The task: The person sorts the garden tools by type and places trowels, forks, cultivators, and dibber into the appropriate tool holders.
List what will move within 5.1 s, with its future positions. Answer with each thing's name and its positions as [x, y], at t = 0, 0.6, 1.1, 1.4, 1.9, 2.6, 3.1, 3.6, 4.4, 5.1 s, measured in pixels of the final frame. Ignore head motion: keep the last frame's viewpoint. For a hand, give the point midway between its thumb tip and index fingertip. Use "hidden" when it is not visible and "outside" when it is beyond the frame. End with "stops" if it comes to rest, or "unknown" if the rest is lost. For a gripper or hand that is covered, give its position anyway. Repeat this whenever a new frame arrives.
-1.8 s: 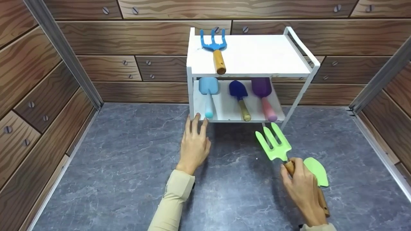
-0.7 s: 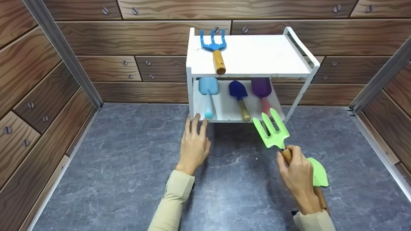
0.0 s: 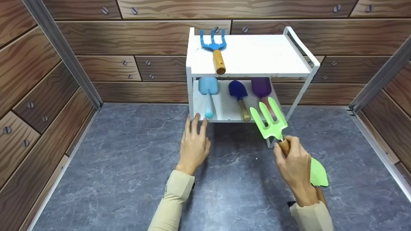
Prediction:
green garden fork with wooden handle: [279, 139] [277, 131] [273, 124] [271, 121] [270, 119] [269, 111] [269, 101] [270, 88] [263, 73] [255, 60]
right hand: [284, 144] [281, 136] [277, 129] [276, 127] [274, 124] [275, 118] [283, 116] [287, 106] [285, 99] [271, 83]

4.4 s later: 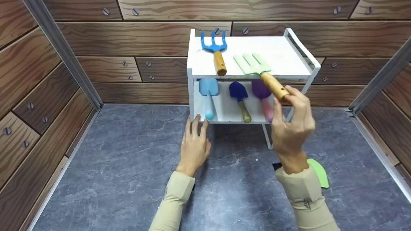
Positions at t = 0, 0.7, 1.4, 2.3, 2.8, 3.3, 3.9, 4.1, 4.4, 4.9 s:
green garden fork with wooden handle: [263, 74] [255, 62] [251, 52] stops
right hand: [286, 100] [272, 84] [263, 75] [271, 99] [278, 112] [285, 124] [291, 139] [293, 144] [296, 152] [305, 162]

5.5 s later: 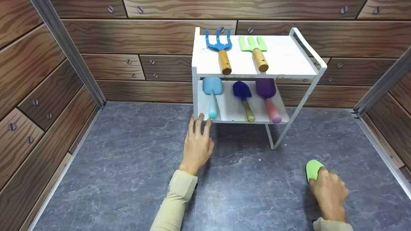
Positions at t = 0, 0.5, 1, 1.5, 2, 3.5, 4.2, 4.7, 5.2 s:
green trowel with wooden handle: [322, 185] [323, 185] [320, 181] [317, 177] [308, 166] [309, 148] [310, 140] [309, 132] [308, 124]

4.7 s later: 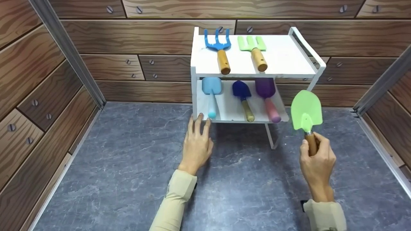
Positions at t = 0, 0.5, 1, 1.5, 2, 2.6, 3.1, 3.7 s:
green trowel with wooden handle: [308, 132] [307, 124] [306, 117] [306, 111] [306, 102] [309, 85] [301, 72] [293, 57]
right hand: [313, 140] [312, 132] [311, 125] [314, 123] [321, 121] [330, 101] unknown

